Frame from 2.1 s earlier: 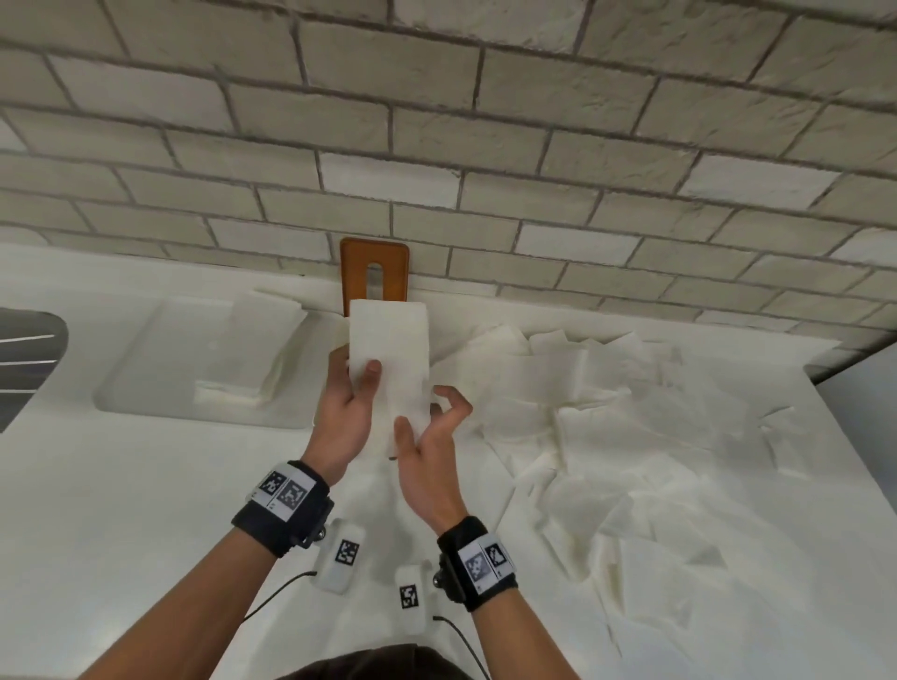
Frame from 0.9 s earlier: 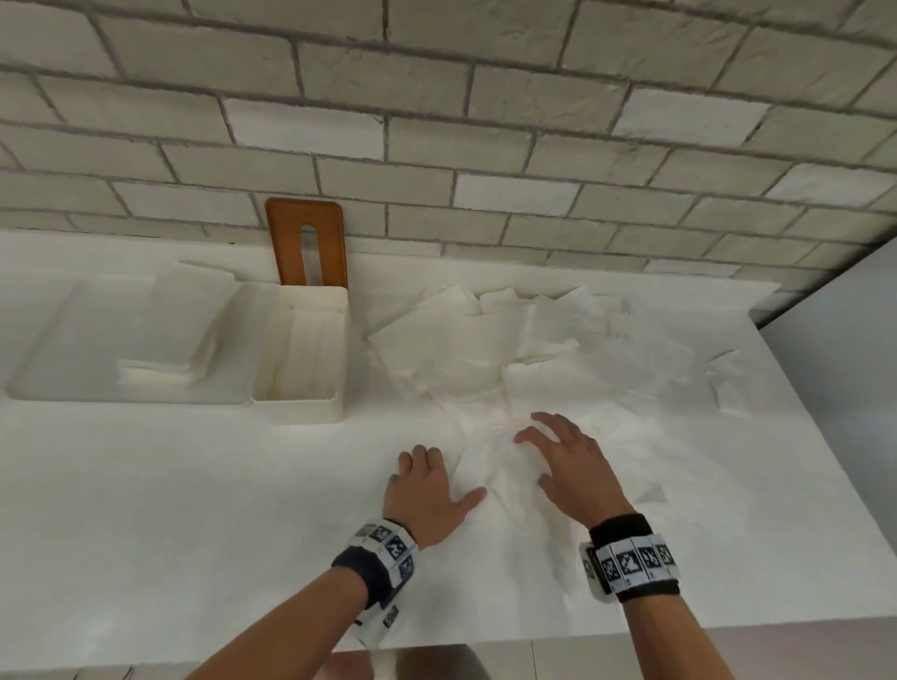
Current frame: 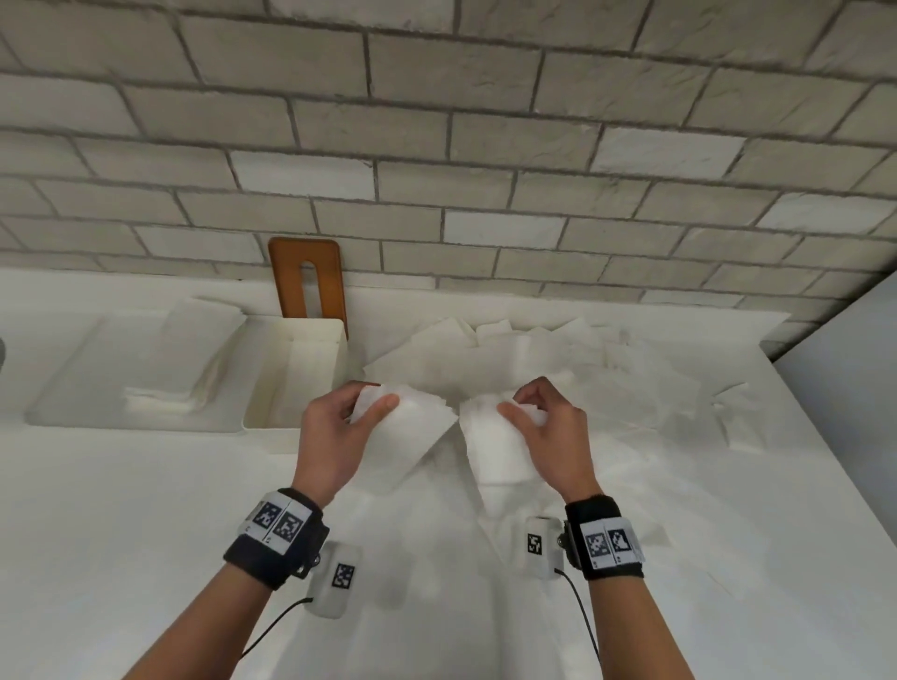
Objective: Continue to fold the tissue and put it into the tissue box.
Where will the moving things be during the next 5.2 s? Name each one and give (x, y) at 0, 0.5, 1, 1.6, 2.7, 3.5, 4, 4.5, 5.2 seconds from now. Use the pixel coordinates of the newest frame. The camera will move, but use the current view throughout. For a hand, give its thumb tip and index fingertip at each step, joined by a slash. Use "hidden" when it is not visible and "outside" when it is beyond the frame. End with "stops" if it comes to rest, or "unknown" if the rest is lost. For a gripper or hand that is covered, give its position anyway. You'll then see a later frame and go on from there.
white tissue: (402, 435) (407, 433) (373, 425) (248, 377) (215, 321) (207, 322) stops
white tissue: hidden hidden hidden hidden hidden (435, 406) (355, 400) (310, 401) (290, 415)
left hand: (394, 397)/(388, 396) (365, 371)/(378, 408) (336, 377)/(357, 390) (303, 366)/(297, 340) (236, 305)/(232, 275) (265, 409)/(278, 398) (335, 401)/(339, 371) (290, 376)/(296, 373) (307, 366)/(317, 358)
right hand: (502, 409)/(515, 405) (421, 411)/(428, 394) (407, 398)/(391, 397) (303, 378)/(293, 333) (305, 382)/(294, 365) (404, 440)/(418, 415) (373, 376)/(365, 380) (465, 386)/(474, 353) (298, 367)/(321, 359)

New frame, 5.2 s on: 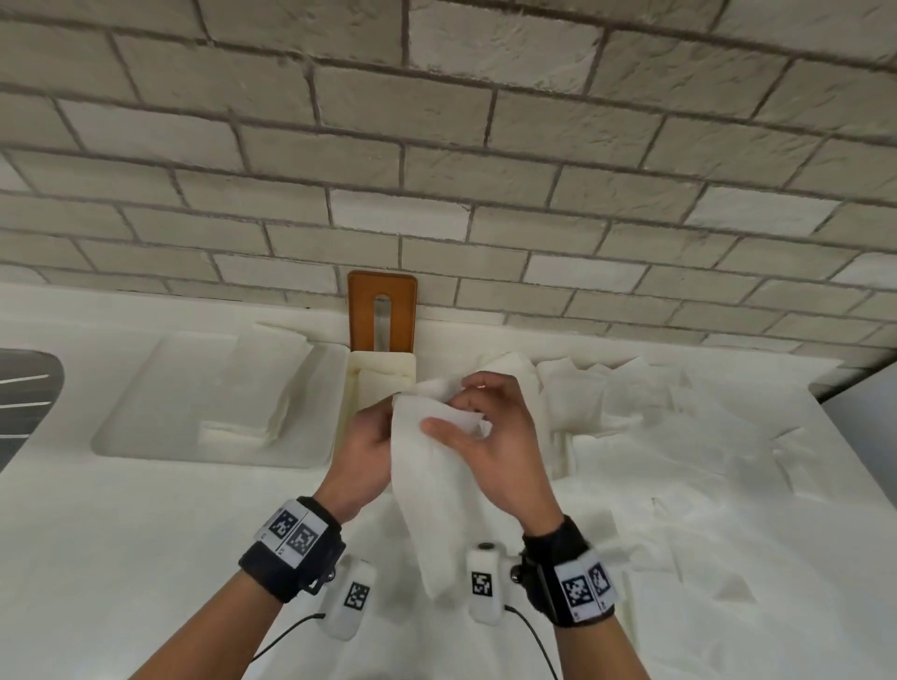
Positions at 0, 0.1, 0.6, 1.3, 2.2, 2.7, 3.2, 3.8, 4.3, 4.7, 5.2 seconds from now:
white tissue: (432, 480) (426, 469) (396, 427) (372, 396) (378, 403) (378, 403) hidden hidden hidden hidden hidden
white tissue: hidden hidden hidden (511, 404) (493, 410) (456, 446) (351, 389) (333, 375) (363, 387) (360, 378) (379, 398)
white tissue: hidden hidden hidden hidden hidden hidden (247, 316) hidden hidden hidden (329, 302)
left hand: (424, 418)/(432, 410) (402, 409)/(428, 409) (388, 391)/(411, 391) (343, 438)/(332, 412) (459, 464)/(452, 472) (449, 420)/(449, 405) (285, 345)/(292, 348) (310, 352)/(270, 315) (357, 364)/(352, 321) (350, 333)/(363, 318) (342, 295)/(350, 279)
right hand: (427, 424)/(447, 416) (422, 421)/(440, 413) (400, 399)/(414, 396) (377, 439)/(389, 413) (489, 467)/(496, 455) (460, 497)/(464, 488) (401, 419)/(393, 413) (382, 378)/(373, 368) (385, 412)/(407, 392) (375, 427)/(385, 428) (389, 447)/(394, 441)

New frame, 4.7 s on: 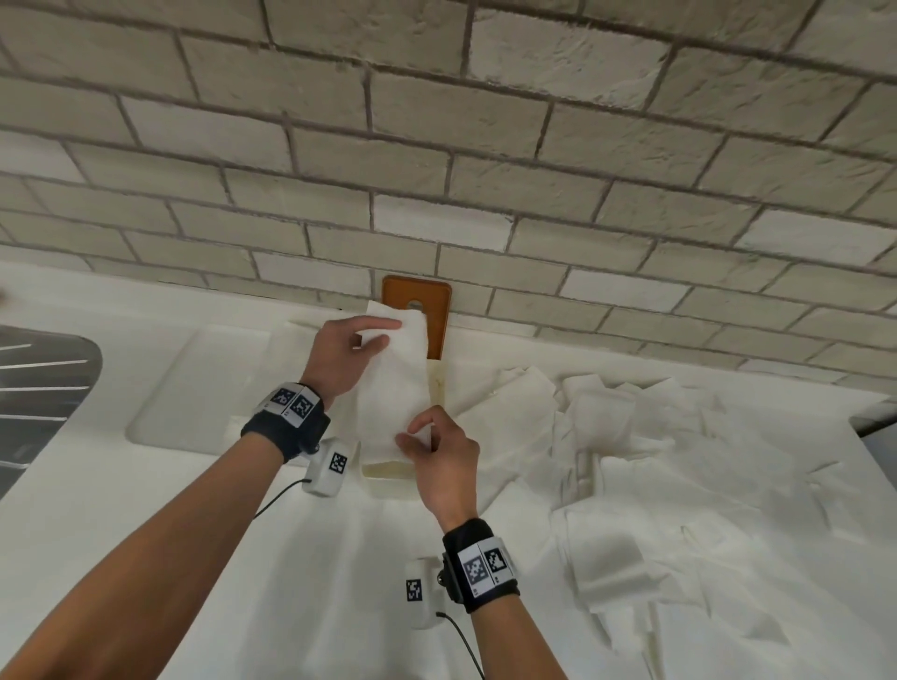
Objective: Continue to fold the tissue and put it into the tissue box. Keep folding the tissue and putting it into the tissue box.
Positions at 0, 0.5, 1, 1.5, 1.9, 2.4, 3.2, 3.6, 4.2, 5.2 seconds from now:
white tissue: (394, 386) (408, 406) (400, 453) hidden hidden hidden hidden hidden hidden hidden
white tissue: hidden (390, 317) (414, 352) (405, 411) (414, 411) (414, 411) (414, 411) (414, 411) hidden hidden
white tissue: hidden hidden hidden (503, 430) (503, 430) (487, 471) (504, 457) (500, 457) (422, 410) (409, 416)
left hand: (386, 339)/(399, 325) (381, 301)/(390, 286) (404, 335)/(408, 309) (391, 420)/(393, 393) (389, 431)/(393, 412) (489, 483)/(491, 452) (467, 475)/(468, 464) (486, 443)/(478, 436) (405, 371)/(404, 370) (403, 444)/(414, 431)
right hand: (405, 435)/(415, 437) (416, 456)/(420, 449) (425, 403)/(441, 391) (413, 452)/(418, 446) (505, 479)/(516, 458) (510, 459)/(510, 457) (541, 467)/(540, 455) (585, 433)/(547, 427) (447, 437)/(478, 407) (492, 450)/(476, 428)

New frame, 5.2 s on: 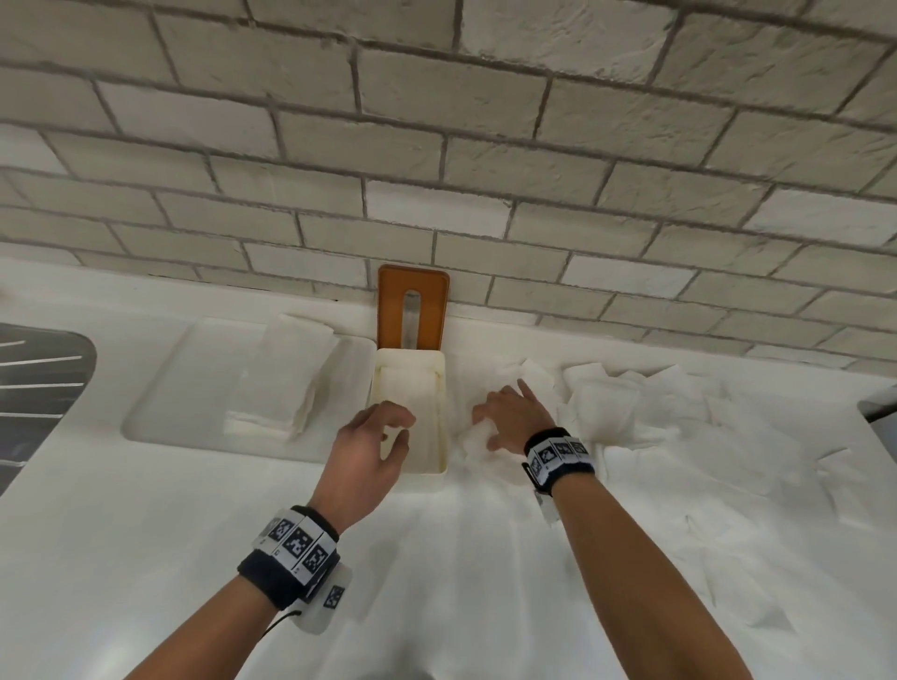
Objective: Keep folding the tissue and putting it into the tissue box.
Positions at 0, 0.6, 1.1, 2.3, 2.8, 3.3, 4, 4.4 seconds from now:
white tissue: (493, 442) (536, 479) (517, 564) (478, 552) (454, 541) (432, 479) (398, 447) (391, 479)
left hand: (401, 437)/(413, 425) (531, 482)/(507, 418) (453, 549)/(446, 514) (445, 487)/(450, 464) (459, 478)/(464, 454) (425, 400)/(407, 379) (363, 467)/(362, 435) (458, 578)/(461, 533)
right hand: (493, 441)/(477, 420) (576, 443)/(576, 454) (537, 538)/(564, 555) (484, 483)/(496, 473) (472, 455)/(490, 443) (458, 497)/(469, 468) (415, 448)/(424, 426) (547, 618)/(505, 534)

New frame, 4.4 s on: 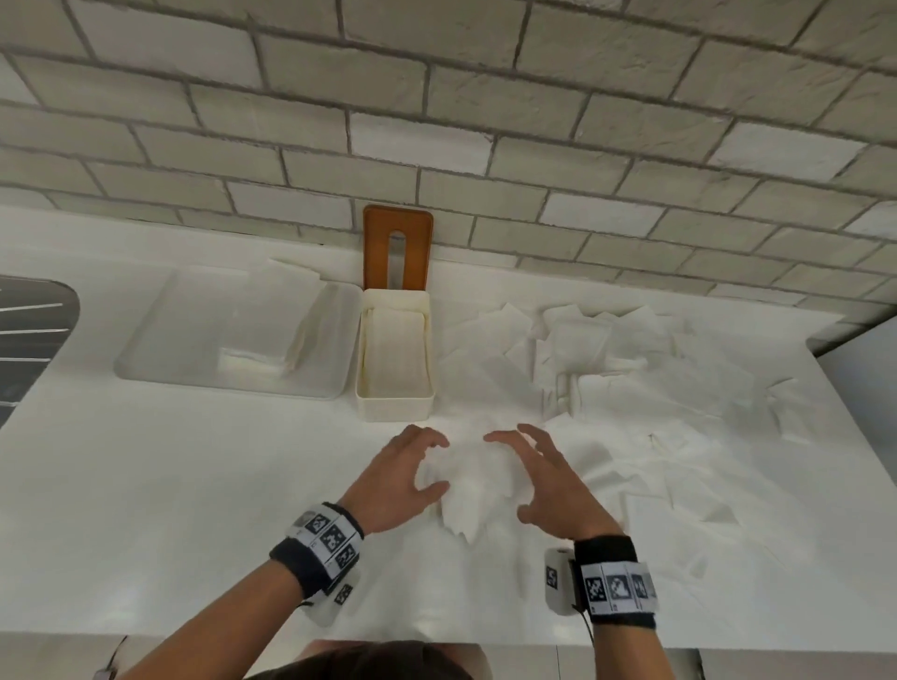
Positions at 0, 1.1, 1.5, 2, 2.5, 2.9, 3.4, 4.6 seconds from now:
white tissue: (472, 484) (445, 369) (421, 350) (410, 330) (391, 334) (394, 348) (394, 348) hidden
white tissue: hidden hidden hidden hidden hidden (462, 470) (486, 458) (397, 349)
left hand: (447, 483)/(449, 445) (418, 316)/(437, 333) (390, 303)/(423, 314) (400, 286)/(418, 299) (358, 337)/(348, 311) (434, 468)/(435, 441) (456, 413)/(459, 408) (388, 311)/(398, 302)
right hand: (526, 515)/(488, 445) (490, 331)/(488, 328) (455, 321)/(467, 329) (440, 299)/(461, 292) (396, 368)/(398, 352) (475, 444)/(495, 432) (525, 473)/(528, 468) (526, 366)/(525, 365)

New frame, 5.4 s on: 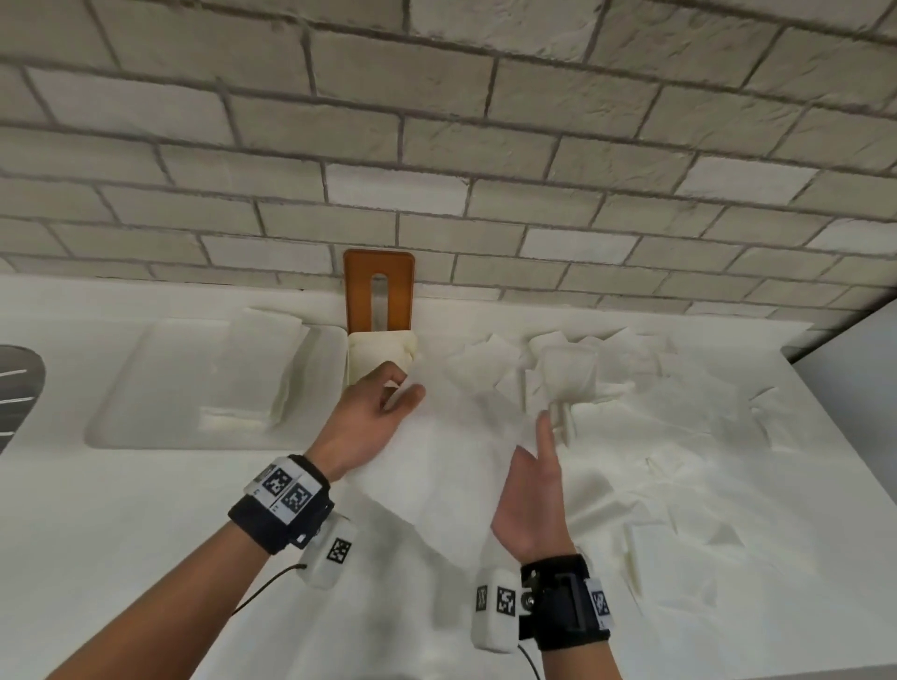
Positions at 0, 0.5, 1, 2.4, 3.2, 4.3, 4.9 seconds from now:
white tissue: (446, 465) (426, 454) (411, 420) (385, 383) hidden hidden hidden
white tissue: hidden hidden hidden (463, 414) (415, 438) (385, 393) (385, 393)
white tissue: hidden hidden hidden hidden hidden (461, 465) (479, 483)
left hand: (423, 388)/(404, 398) (417, 406)/(414, 409) (403, 396)/(369, 368) (474, 442)/(458, 383) (421, 411)/(413, 388) (400, 495)/(402, 489) (430, 495)/(409, 502)
right hand: (529, 417)/(482, 418) (490, 421)/(449, 419) (438, 375)/(440, 369) (489, 387)/(482, 396) (444, 454)/(448, 416) (498, 451)/(516, 433) (521, 443)/(530, 459)

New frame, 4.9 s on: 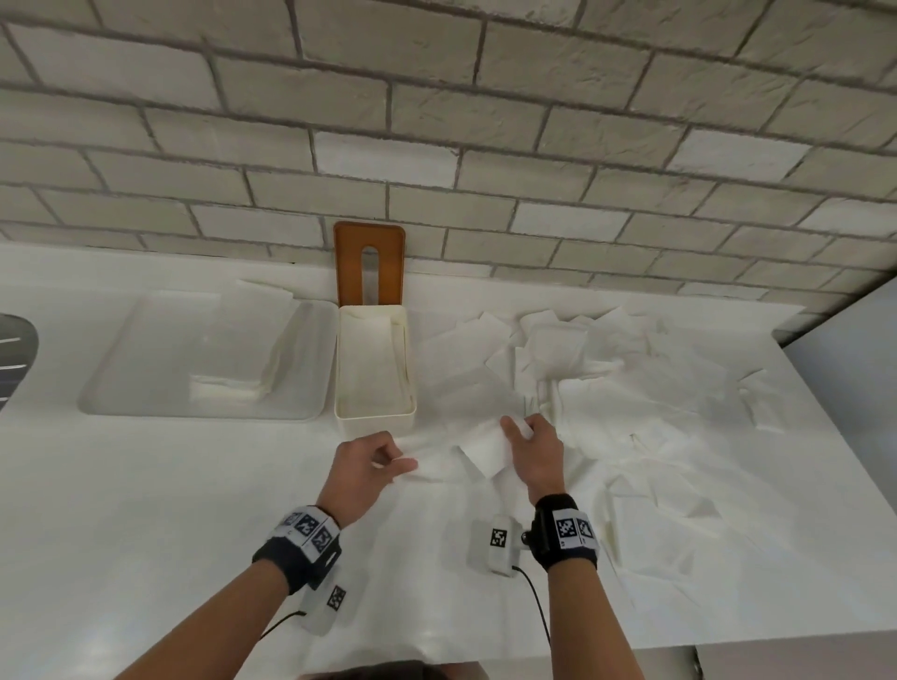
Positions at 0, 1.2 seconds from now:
white tissue: (462, 451) (319, 298)
left hand: (415, 463)/(395, 469) (307, 309)/(293, 256)
right hand: (507, 416)/(515, 432) (379, 371)/(387, 363)

